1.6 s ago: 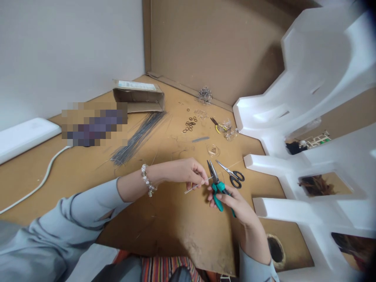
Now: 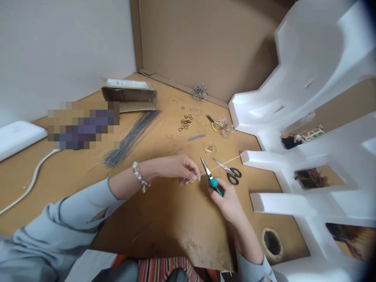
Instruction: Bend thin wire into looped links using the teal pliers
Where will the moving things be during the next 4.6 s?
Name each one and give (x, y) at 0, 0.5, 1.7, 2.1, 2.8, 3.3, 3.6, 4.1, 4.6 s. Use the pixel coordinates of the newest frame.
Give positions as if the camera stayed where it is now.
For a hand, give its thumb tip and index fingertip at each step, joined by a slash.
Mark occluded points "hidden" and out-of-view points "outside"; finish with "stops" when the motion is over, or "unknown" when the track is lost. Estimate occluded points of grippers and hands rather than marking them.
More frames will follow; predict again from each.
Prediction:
teal-handled pliers: (213, 181) (213, 183) (215, 182) (234, 173) (219, 180) (218, 184) (218, 185) (217, 184) (216, 182)
thin wire strand: (200, 175) (200, 166) (191, 157) (195, 162) (203, 167) (200, 179) stops
left hand: (198, 180)/(199, 183) (206, 166)/(204, 168) (197, 146)/(193, 147) (196, 161)/(194, 162) (203, 172)/(201, 173) (203, 180)/(208, 182) (202, 182)/(209, 185) (202, 182)/(209, 184) (202, 180)/(204, 183)
right hand: (210, 191)/(210, 192) (215, 192)/(213, 189) (216, 191)/(214, 179) (228, 179)/(228, 174) (216, 191)/(213, 185) (216, 195)/(209, 186) (216, 194)/(209, 187) (215, 193)/(210, 189) (212, 190)/(211, 190)

